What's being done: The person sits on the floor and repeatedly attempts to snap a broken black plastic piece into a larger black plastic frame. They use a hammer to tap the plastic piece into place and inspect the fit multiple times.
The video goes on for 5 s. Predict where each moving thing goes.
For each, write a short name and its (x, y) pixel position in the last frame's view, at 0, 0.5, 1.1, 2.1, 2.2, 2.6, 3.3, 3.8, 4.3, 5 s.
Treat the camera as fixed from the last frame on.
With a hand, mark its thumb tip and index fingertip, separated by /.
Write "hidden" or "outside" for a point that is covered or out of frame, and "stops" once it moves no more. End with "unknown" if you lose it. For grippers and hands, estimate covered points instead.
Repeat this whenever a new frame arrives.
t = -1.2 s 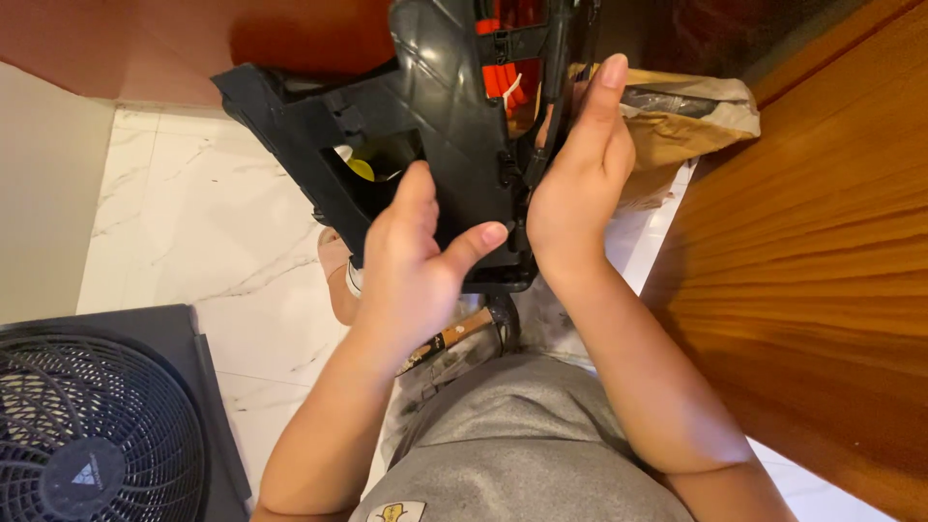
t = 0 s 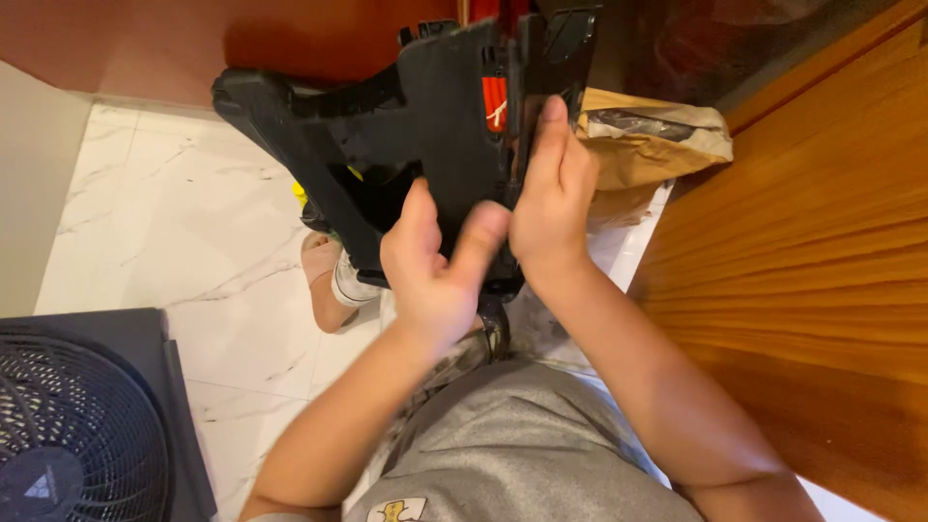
black plastic stool frame: (435, 142) (427, 157) (407, 169) (421, 170) (420, 171) (439, 174) (443, 168) (444, 178) (421, 174) (423, 158)
left hand: (509, 212)/(464, 208) (510, 249)/(451, 180) (491, 278)/(434, 210) (488, 256)/(443, 191) (493, 251)/(439, 189) (441, 210)/(446, 217) (520, 270)/(432, 225) (498, 254)/(442, 227) (509, 287)/(443, 260) (492, 245)/(426, 241)
right hand: (558, 106)/(522, 142) (520, 109)/(509, 164) (474, 221)/(465, 177) (483, 223)/(475, 175) (489, 226)/(477, 182) (492, 241)/(487, 192) (507, 238)/(502, 204) (532, 246)/(526, 220) (510, 300)/(549, 166) (464, 272)/(500, 192)

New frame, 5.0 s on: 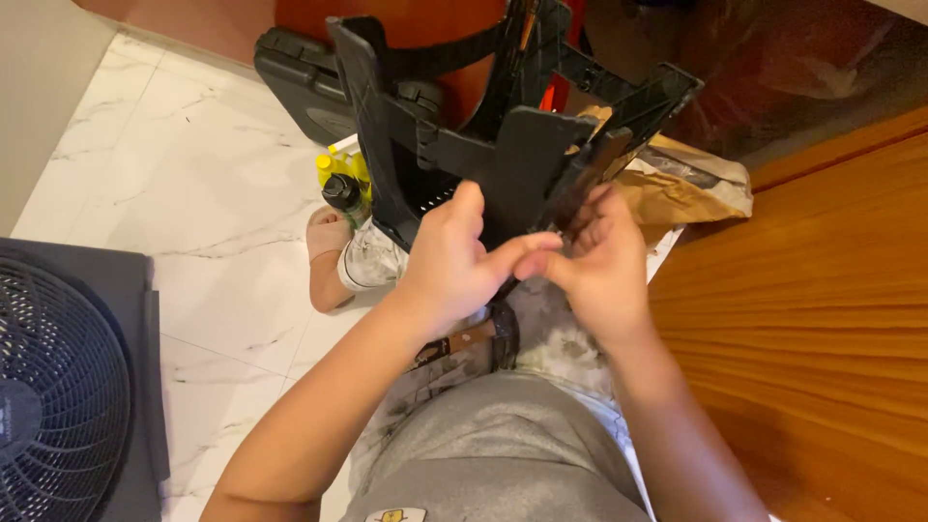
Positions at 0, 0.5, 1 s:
left hand: (549, 244)/(483, 226) (520, 219)/(481, 204) (507, 248)/(480, 210)
right hand: (516, 264)/(565, 194) (504, 235)/(549, 197) (509, 261)/(515, 211)

